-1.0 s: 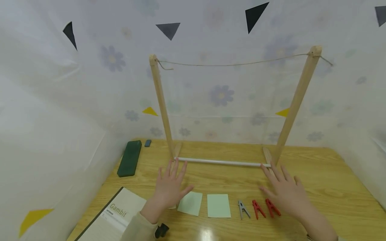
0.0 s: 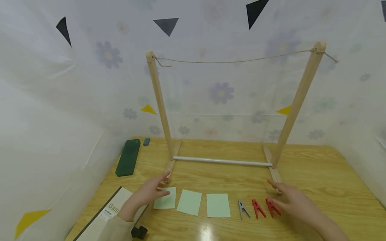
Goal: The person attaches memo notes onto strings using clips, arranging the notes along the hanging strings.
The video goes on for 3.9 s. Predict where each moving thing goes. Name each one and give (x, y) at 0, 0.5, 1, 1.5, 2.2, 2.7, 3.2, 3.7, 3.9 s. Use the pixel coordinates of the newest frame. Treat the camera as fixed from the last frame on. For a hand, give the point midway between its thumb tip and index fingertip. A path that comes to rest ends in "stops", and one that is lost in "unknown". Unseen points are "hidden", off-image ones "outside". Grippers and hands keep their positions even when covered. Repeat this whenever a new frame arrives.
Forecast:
light green memo note: (165, 198) (165, 198) (164, 197) (165, 197) (164, 197) (163, 199) (161, 201) (166, 189) (172, 186)
red clothespin: (272, 207) (272, 207) (271, 205) (272, 205) (272, 206) (269, 202) (270, 193) (263, 181) (258, 174)
left hand: (172, 182) (169, 188) (166, 192) (166, 193) (166, 193) (165, 192) (163, 192) (165, 184) (168, 180)
right hand: (268, 191) (272, 202) (271, 207) (270, 210) (273, 212) (274, 208) (274, 198) (267, 185) (263, 179)

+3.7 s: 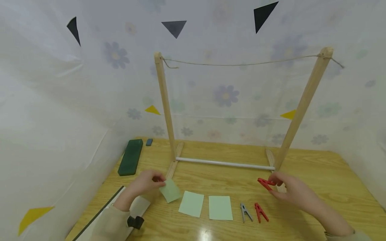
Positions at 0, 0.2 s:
red clothespin: (266, 184) (261, 177)
right hand: (271, 188) (266, 182)

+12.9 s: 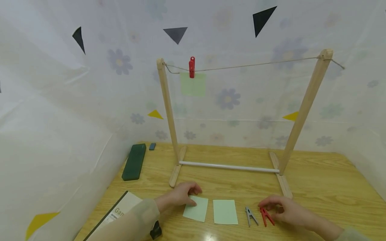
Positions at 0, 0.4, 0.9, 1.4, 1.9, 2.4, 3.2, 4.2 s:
light green memo note: (196, 208) (196, 208) (196, 209) (195, 208) (194, 208) (194, 206) (202, 192) (218, 166)
red clothespin: (266, 216) (266, 217) (266, 217) (265, 218) (266, 221) (271, 220) (269, 187) (271, 153)
left hand: (200, 200) (200, 200) (200, 202) (200, 202) (200, 201) (199, 196) (200, 182) (212, 159)
right hand: (267, 211) (265, 215) (266, 220) (266, 222) (267, 226) (271, 223) (269, 187) (272, 150)

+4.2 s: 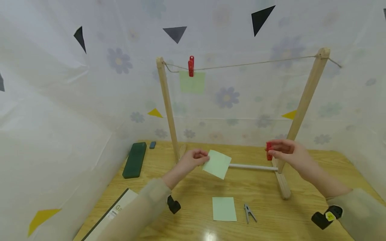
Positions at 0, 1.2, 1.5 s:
light green memo note: (217, 164) (225, 128) (228, 120)
red clothespin: (270, 151) (268, 100) (271, 86)
left hand: (211, 157) (217, 123) (220, 115)
right hand: (271, 148) (271, 97) (273, 82)

